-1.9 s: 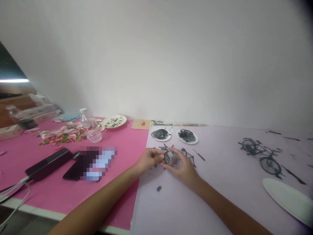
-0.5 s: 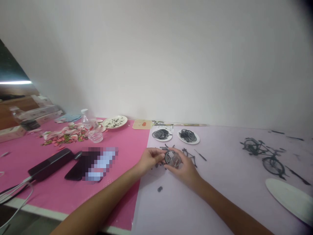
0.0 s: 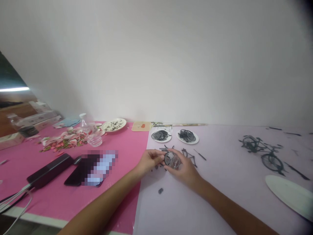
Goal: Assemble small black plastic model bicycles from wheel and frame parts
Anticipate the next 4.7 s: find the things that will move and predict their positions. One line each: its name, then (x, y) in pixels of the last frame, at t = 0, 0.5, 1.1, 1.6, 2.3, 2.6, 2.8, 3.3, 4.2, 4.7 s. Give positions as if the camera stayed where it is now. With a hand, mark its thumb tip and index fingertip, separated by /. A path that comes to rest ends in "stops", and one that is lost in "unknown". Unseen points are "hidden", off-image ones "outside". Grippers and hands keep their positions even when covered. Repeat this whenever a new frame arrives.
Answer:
left hand: (166, 156)/(167, 154) (165, 156)/(166, 154) (165, 156)/(166, 155) (165, 157)/(166, 157) (166, 156)/(167, 159) (166, 156)/(165, 161) stops

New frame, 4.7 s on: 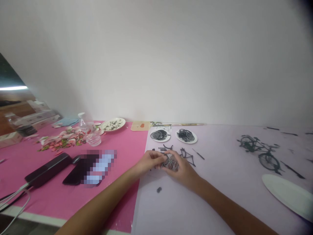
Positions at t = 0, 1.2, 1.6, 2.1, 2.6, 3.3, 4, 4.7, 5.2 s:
black spoked model wheel: (169, 161) (153, 152) (155, 153) (163, 156) (164, 154) (165, 156) stops
left hand: (166, 158)/(165, 161) (150, 144)/(153, 144) (153, 145)/(155, 145) (159, 151)/(163, 148) (161, 154)/(165, 152) (162, 154)/(165, 150) (163, 158)/(167, 152) (161, 154)/(164, 149) (163, 155)/(163, 150)
right hand: (164, 168)/(165, 153) (167, 160)/(165, 159) (167, 160)/(165, 156) (170, 156)/(168, 153) (174, 150)/(173, 153) (171, 154)/(171, 155) (171, 155)/(170, 156) stops

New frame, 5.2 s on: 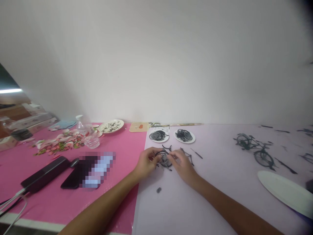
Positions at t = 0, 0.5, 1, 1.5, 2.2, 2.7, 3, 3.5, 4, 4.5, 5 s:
black spoked model wheel: (164, 157) (163, 157) (165, 157) (166, 157) (166, 158) (166, 159) (165, 155) (163, 154) (162, 153) (159, 152) (154, 148)
left hand: (162, 155)/(162, 151) (163, 155)/(162, 151) (168, 168)/(166, 148) (167, 164)/(165, 148) (168, 167)/(167, 150) (169, 168)/(167, 151) (167, 162)/(162, 147) (166, 160)/(160, 146) (165, 160)/(160, 147) (163, 156)/(157, 143) (160, 150)/(153, 141)
right hand: (169, 155)/(169, 158) (169, 155)/(169, 158) (172, 152)/(172, 157) (171, 154)/(170, 148) (172, 153)/(168, 150) (172, 154)/(169, 151) (170, 155)/(171, 149) (169, 155)/(170, 149) (168, 156)/(168, 149) (169, 158)/(167, 149) (167, 159)/(166, 154)

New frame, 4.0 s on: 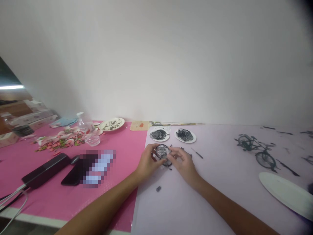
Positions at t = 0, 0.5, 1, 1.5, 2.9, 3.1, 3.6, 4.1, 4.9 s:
black spoked model wheel: (162, 152) (159, 151) (154, 147) (154, 147) (148, 144) (149, 143) (150, 144) (152, 147) (157, 151)
black spoked model wheel: (167, 161) (167, 161) (167, 161) (167, 159) (166, 154) (166, 154) (166, 154) (168, 154) (170, 156)
left hand: (166, 159)/(160, 146) (164, 156)/(157, 142) (161, 149)/(154, 140) (159, 148)/(154, 141) (152, 143)/(147, 138) (153, 144)/(148, 138) (154, 145)/(149, 139) (160, 148)/(153, 140) (163, 155)/(158, 143)
right hand: (169, 155)/(169, 149) (169, 157)/(168, 148) (167, 158)/(166, 153) (167, 158)/(165, 152) (172, 158)/(177, 161) (173, 155)/(175, 153) (170, 157)/(169, 151) (175, 152)/(172, 156) (173, 152)/(172, 154)

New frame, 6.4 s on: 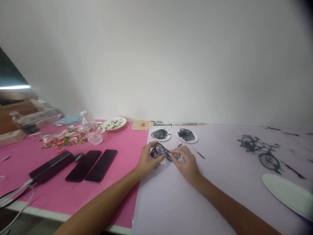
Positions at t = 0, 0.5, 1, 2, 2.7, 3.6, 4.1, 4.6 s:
left hand: (164, 155)/(158, 143) (165, 156)/(159, 143) (166, 156)/(161, 146) (163, 153)/(163, 151) (165, 155)/(163, 156) (165, 155)/(163, 158) (165, 155)/(163, 157) (163, 155)/(164, 149)

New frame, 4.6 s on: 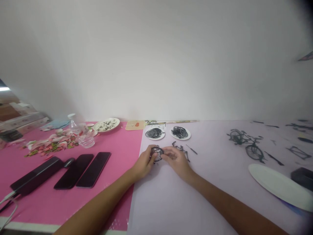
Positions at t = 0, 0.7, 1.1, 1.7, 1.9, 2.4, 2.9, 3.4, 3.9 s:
left hand: (157, 153)/(158, 148) (162, 159)/(158, 142) (162, 159)/(158, 143) (162, 161)/(160, 144) (162, 162)/(160, 145) (162, 162)/(160, 145) (161, 162)/(161, 146) (158, 163)/(161, 144) (161, 159)/(157, 141)
right hand: (162, 154)/(162, 150) (164, 151)/(166, 147) (164, 152)/(165, 148) (167, 148)/(165, 153) (166, 148)/(166, 154) (166, 148)/(166, 155) (166, 148)/(166, 155) (165, 149)/(165, 155) (166, 149)/(164, 152)

